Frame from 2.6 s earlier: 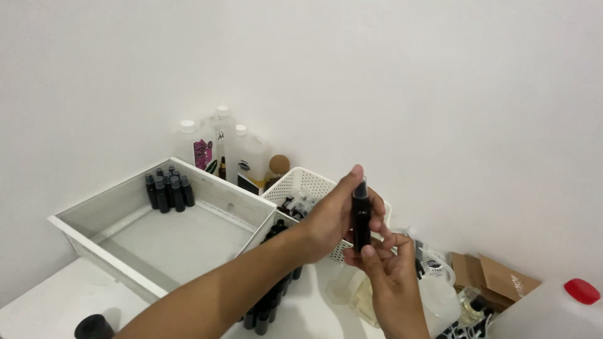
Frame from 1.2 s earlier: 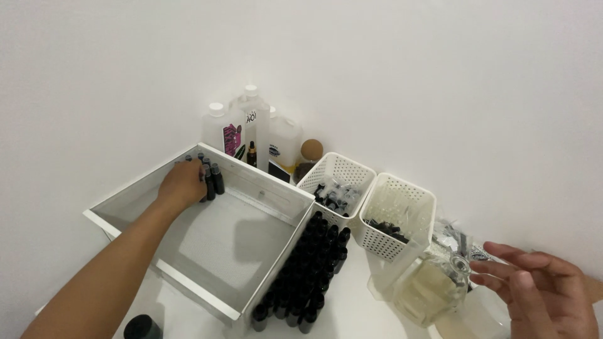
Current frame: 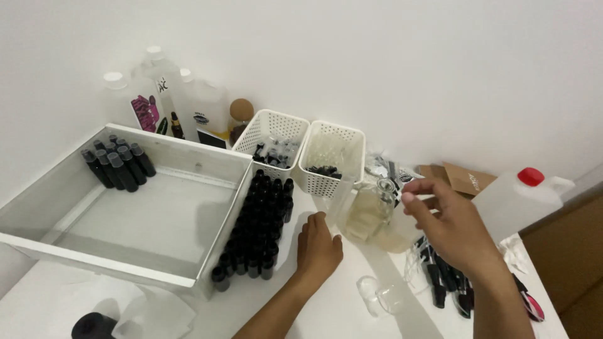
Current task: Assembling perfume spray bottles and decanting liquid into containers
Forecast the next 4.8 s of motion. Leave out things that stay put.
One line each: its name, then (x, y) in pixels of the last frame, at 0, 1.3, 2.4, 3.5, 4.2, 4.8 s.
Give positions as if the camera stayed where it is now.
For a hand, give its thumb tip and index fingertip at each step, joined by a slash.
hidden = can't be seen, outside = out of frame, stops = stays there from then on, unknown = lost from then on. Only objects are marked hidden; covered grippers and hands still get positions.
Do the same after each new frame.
glass bottle of yellowish liquid: (368, 211) (357, 230) (378, 230) (388, 227) stops
left hand: (336, 237)/(325, 216) (326, 237)/(323, 218) stops
right hand: (407, 196)/(403, 193) (339, 237)/(383, 213) (362, 235)/(374, 186) (362, 221)/(365, 180) (365, 219)/(364, 178) (367, 219)/(360, 176)

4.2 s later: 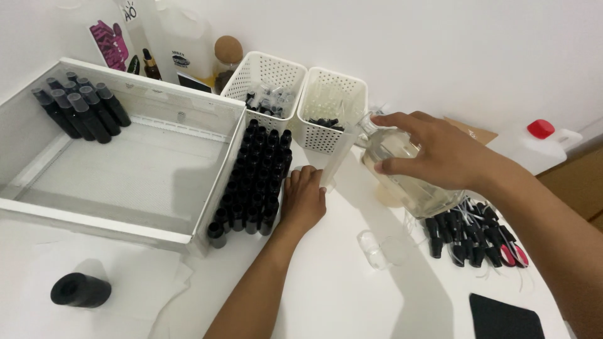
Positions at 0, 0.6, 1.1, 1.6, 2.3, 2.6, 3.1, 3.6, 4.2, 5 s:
glass bottle of yellowish liquid: (408, 169) (410, 171) (410, 172) (411, 170) (411, 170) (411, 170) (410, 170) (410, 169) (380, 180) (368, 168)
right hand: (379, 166)/(377, 123) (382, 167)/(373, 121) (383, 167)/(373, 121) (383, 166)/(374, 120) (382, 166)/(374, 119) (381, 166)/(373, 119) (381, 165)/(372, 120) (381, 166)/(373, 120) (368, 188)/(379, 142) (371, 179)/(405, 141)

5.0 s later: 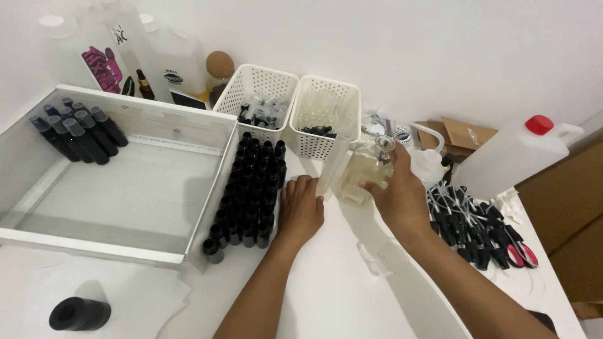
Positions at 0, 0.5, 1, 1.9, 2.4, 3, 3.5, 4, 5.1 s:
plastic squeeze wash bottle with bent spout: (423, 174) (423, 174) (423, 174) (421, 186) (418, 190) (416, 190) (417, 189) stops
right hand: (365, 186)/(397, 146) (366, 180)/(385, 134) (429, 172)/(465, 160) (403, 210)/(427, 182) (399, 216)/(422, 194) (399, 215)/(425, 194) (399, 213)/(426, 196) (404, 212)/(430, 193) (404, 212)/(428, 196)

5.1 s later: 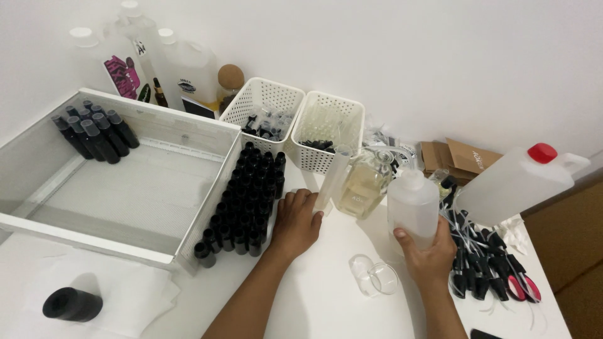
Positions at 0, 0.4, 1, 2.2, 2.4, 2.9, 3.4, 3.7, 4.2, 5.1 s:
plastic squeeze wash bottle with bent spout: (413, 208) (413, 208) (413, 207) (403, 195) (396, 191) (364, 199) stops
small clear glass beaker: (374, 276) (374, 276) (374, 276) (374, 276) (374, 276) (374, 276) (350, 228) (321, 197) (306, 187) (328, 191)
translucent plastic graduated cylinder: (332, 180) (332, 180) (332, 180) (332, 180) (332, 180) (332, 180) (332, 180) (332, 180) (338, 183) (374, 183)
left hand: (321, 215)/(318, 199) (321, 214)/(318, 198) (321, 214)/(319, 200) (314, 209)/(316, 184) (310, 204)/(317, 181) (318, 198)/(316, 184) (365, 259)/(349, 203) (335, 213)/(314, 182) (311, 203)/(297, 175) (332, 207)/(320, 179)
right hand: (399, 231)/(425, 217) (399, 231)/(425, 218) (398, 231)/(425, 216) (388, 217)/(418, 200) (385, 214)/(413, 192) (399, 294)/(399, 245) (355, 241)/(366, 204) (358, 183)/(368, 157) (347, 171)/(357, 154) (376, 189)/(366, 172)

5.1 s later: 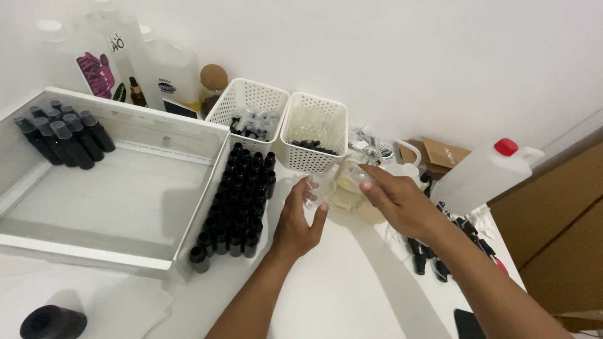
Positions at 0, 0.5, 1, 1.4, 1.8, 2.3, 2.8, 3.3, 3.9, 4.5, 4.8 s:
translucent plastic graduated cylinder: (366, 179) (361, 177) (361, 175) (362, 172) (362, 172) (362, 171) (362, 170) (362, 168) (361, 162) stops
right hand: (367, 185)/(356, 169) (358, 183)/(350, 168) (358, 178)/(348, 163) (358, 179)/(349, 163) (357, 177)/(347, 162) (358, 178)/(348, 163) (356, 177)/(349, 163) (357, 177)/(350, 163) (358, 170)/(351, 157) stops

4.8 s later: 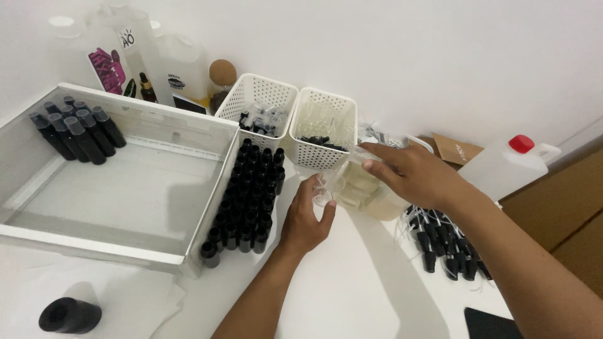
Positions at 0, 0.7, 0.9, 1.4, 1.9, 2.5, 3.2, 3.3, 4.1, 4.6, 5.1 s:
small clear glass beaker: (327, 187) (324, 188) (324, 188) (325, 188) (324, 189) (327, 187) (327, 187) (326, 187) (311, 187) (313, 185) (344, 203)
translucent plastic graduated cylinder: (371, 156) (369, 154) (369, 153) (370, 154) (367, 156) (368, 154) (364, 163) (362, 165) (352, 174) (344, 164) (337, 165)
left hand: (332, 201)/(321, 175) (331, 200)/(320, 176) (332, 199)/(322, 176) (332, 200)/(320, 175) (332, 201)/(320, 176) (334, 199)/(322, 174) (331, 198)/(320, 172) (331, 197)/(320, 173) (317, 200)/(304, 173) (319, 199)/(304, 171) (348, 218)/(335, 186)
right hand: (369, 163)/(360, 150) (367, 160)/(360, 146) (368, 162)/(360, 149) (366, 162)/(357, 148) (366, 164)/(357, 149) (366, 159)/(356, 145) (360, 169)/(354, 157) (358, 171)/(352, 158) (349, 171)/(352, 164) (338, 153)/(354, 131) (357, 228)/(368, 198)

